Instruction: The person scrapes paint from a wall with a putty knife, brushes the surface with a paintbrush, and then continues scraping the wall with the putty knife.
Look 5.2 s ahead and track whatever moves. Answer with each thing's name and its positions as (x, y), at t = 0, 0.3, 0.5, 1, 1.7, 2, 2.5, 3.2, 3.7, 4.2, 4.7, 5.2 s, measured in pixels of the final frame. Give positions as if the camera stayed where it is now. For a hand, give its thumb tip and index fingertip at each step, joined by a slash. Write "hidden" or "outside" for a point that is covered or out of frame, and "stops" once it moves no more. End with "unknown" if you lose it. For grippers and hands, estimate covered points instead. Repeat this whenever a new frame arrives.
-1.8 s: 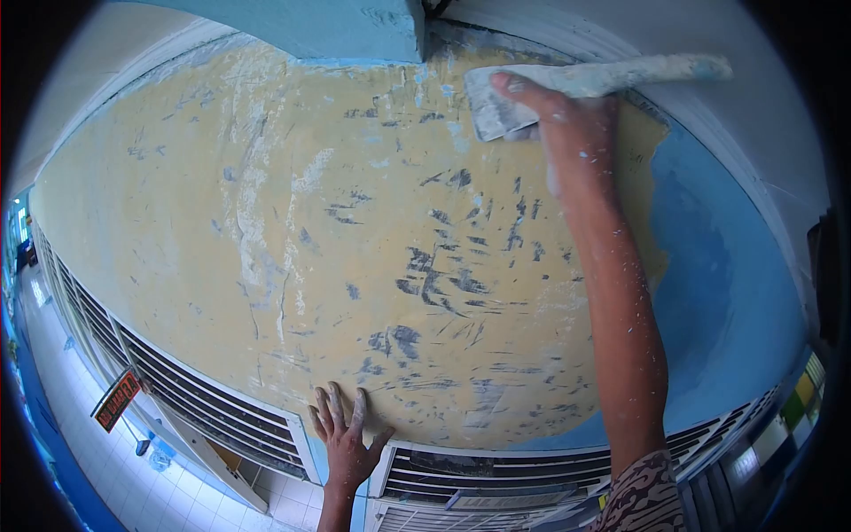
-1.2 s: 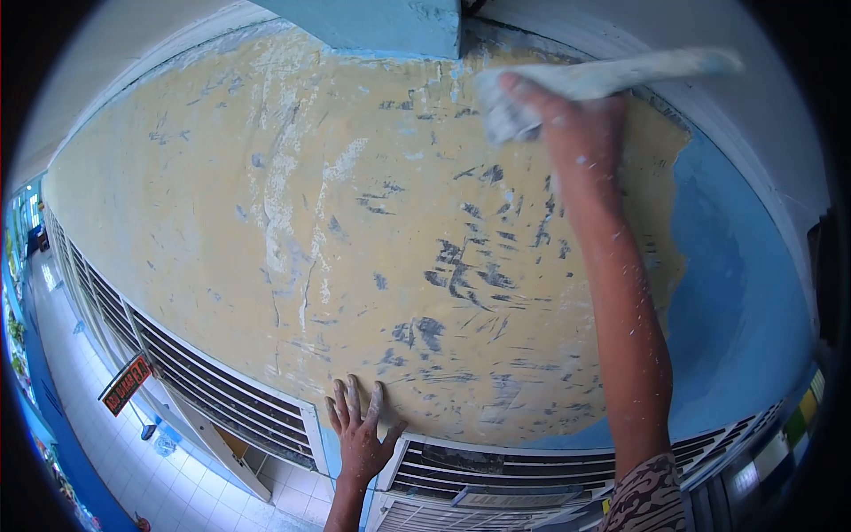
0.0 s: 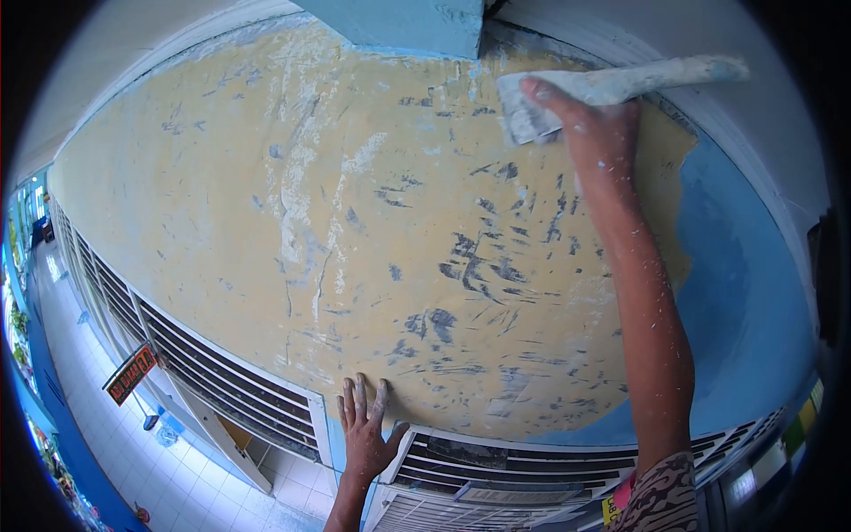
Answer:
paint-crusted putty knife: (609, 86) (595, 99) (656, 186) (590, 239) (462, 412) (464, 435) (559, 374) (475, 205) (482, 176) (497, 182) (499, 168) (495, 165)
left hand: (406, 428)/(381, 382) (404, 430)/(382, 384) (396, 418)/(370, 378) (416, 278)/(450, 250) (440, 334)/(439, 347) (482, 370)/(473, 375) (403, 355)/(399, 352) (462, 191)/(495, 135) (469, 158)/(492, 112) (493, 169)/(518, 122) (480, 155)/(524, 105) (481, 152)/(517, 100)
right hand: (529, 84)/(548, 85) (519, 104)/(535, 99) (561, 120)/(573, 115) (529, 199)/(551, 177) (553, 443)/(541, 390) (469, 482)/(478, 456) (534, 442)/(574, 400) (469, 266)/(462, 222) (478, 236)/(470, 191) (486, 250)/(490, 202) (489, 219)/(494, 176) (477, 227)/(490, 178)

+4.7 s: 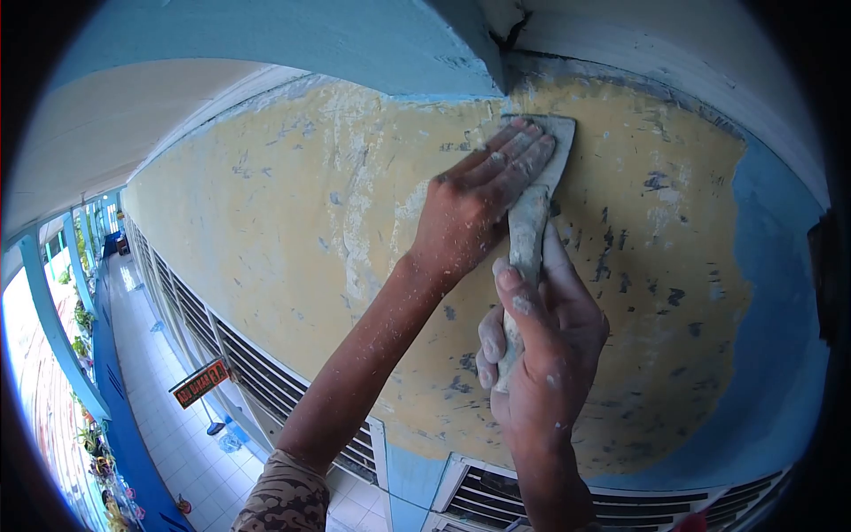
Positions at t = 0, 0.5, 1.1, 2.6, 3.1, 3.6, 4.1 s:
paint-crusted putty knife: (531, 210) (525, 208) (558, 192) (552, 166) (561, 183) (608, 244) (626, 210)
left hand: (520, 195)/(551, 139) (520, 192)/(542, 136) (545, 182)/(570, 121) (533, 152)/(554, 99) (537, 163)/(555, 107) (580, 213)/(617, 163) (588, 188)/(640, 133)
right hand: (506, 269)/(525, 219) (494, 277)/(520, 221) (552, 248)/(559, 199) (541, 194)/(541, 152) (555, 198)/(540, 153) (622, 290)/(599, 249) (644, 252)/(612, 231)

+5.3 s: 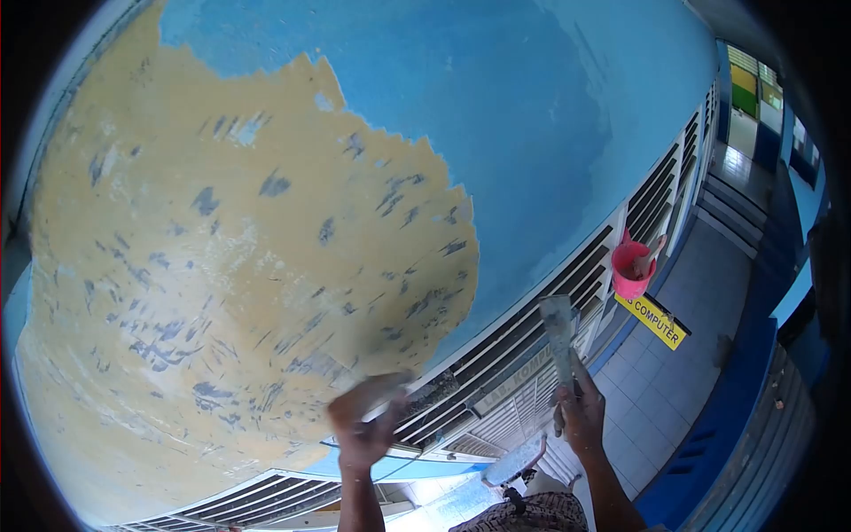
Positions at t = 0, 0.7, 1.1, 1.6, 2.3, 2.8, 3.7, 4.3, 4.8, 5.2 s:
paint-crusted putty knife: (562, 356) (478, 343) (473, 341) (467, 336) (479, 319) (478, 303) (481, 265) (480, 281) (478, 238) (479, 246)
left hand: (407, 393)/(405, 375) (475, 326)/(479, 329) (455, 335)/(458, 338) (253, 385)/(219, 361) (259, 379)/(220, 359) (268, 379)/(222, 361) (271, 378)/(217, 364) (270, 380)/(208, 368) (289, 321)/(247, 271) (352, 151)/(348, 72)
right hand: (561, 387)/(570, 354) (480, 383)/(486, 343) (463, 360)/(480, 310) (447, 350)/(477, 301) (463, 329)/(490, 278) (458, 322)/(489, 266) (468, 279)/(487, 222) (461, 297)/(486, 233) (459, 256)/(486, 192) (463, 261)/(489, 197)

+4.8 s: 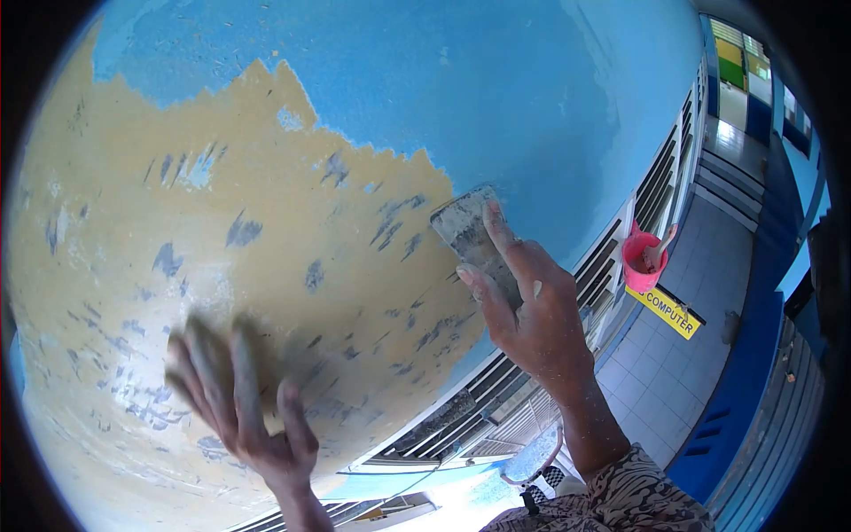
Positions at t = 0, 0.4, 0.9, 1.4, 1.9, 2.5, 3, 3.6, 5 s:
paint-crusted putty knife: (492, 263) (494, 273) (481, 239) (475, 263) (469, 213) (472, 262) (488, 227) (487, 227) (480, 212)
left hand: (285, 380)/(229, 329) (332, 179)/(315, 76) (332, 187)/(316, 86) (330, 189)/(315, 86) (319, 200)/(307, 103) unknown
right hand: (472, 286)/(498, 208) (476, 291)/(502, 213) (458, 262)/(490, 180) (460, 278)/(487, 196) (452, 240)/(477, 150) (462, 283)/(472, 215) (466, 245)/(491, 165) (464, 244)/(489, 168) (458, 223)/(480, 136)

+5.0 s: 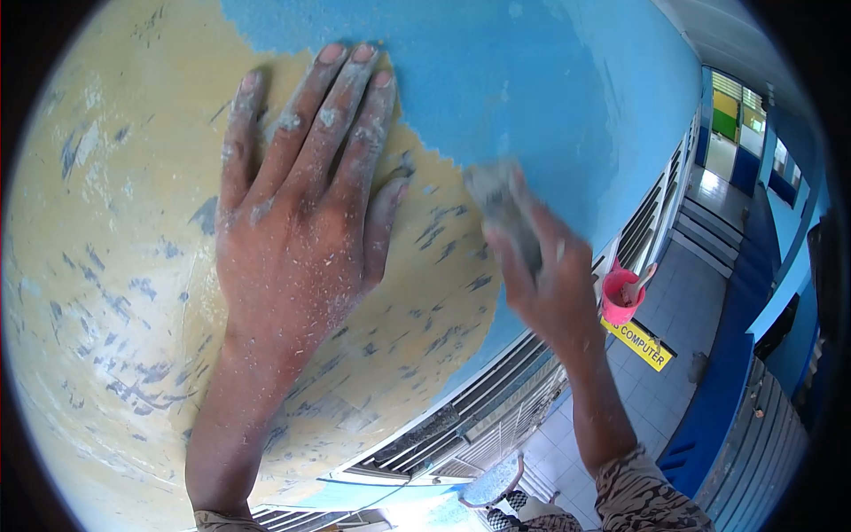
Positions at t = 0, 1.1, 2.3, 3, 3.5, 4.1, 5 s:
paint-crusted putty knife: (513, 229) (471, 396) (549, 429) (490, 455) (388, 488) (374, 477) (367, 493)
left hand: (369, 180)/(394, 83) (365, 206)/(391, 130) (562, 150)/(566, 87) (493, 459)/(498, 450) (404, 473)/(398, 463) (398, 465)/(377, 454) (389, 465)/(378, 456)
right hand: (492, 237)/(523, 164) (458, 398)/(484, 365) (538, 435)/(551, 406) (493, 464)/(512, 423) (631, 339)/(633, 331) (635, 296)/(660, 296) (637, 286)/(646, 273)

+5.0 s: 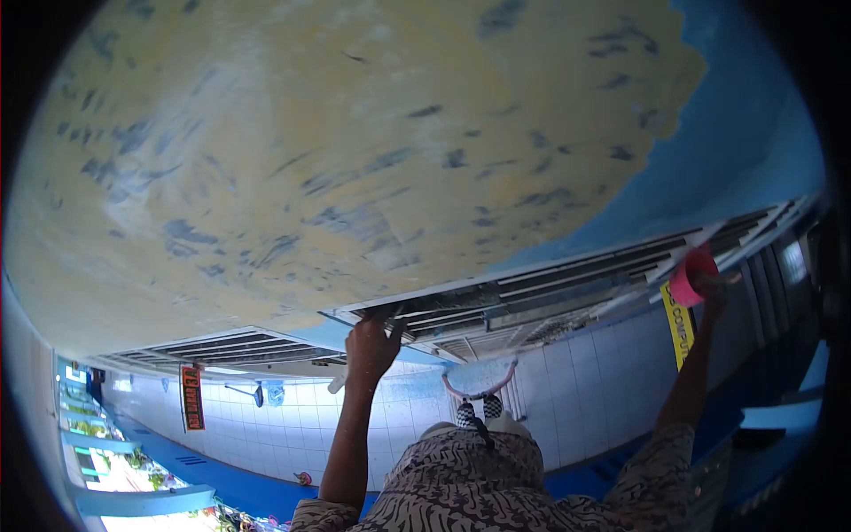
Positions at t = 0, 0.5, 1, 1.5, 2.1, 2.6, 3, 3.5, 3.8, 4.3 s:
paint-crusted putty knife: (364, 346) (377, 333) (383, 326) (384, 324) stops
wide paintbrush with pale handle: (711, 281) (713, 282) (715, 280) (722, 275) (732, 286) (734, 297) (767, 292) (764, 277) (745, 277) (756, 284)
right hand: (706, 282)/(719, 278) (703, 281)/(701, 292) (710, 275)/(719, 279) (719, 264)/(723, 269) (737, 289)/(742, 298) (731, 307)/(729, 300) (755, 297)/(759, 292) (744, 273)/(750, 275) (727, 270)/(731, 271) (735, 280)/(741, 281)

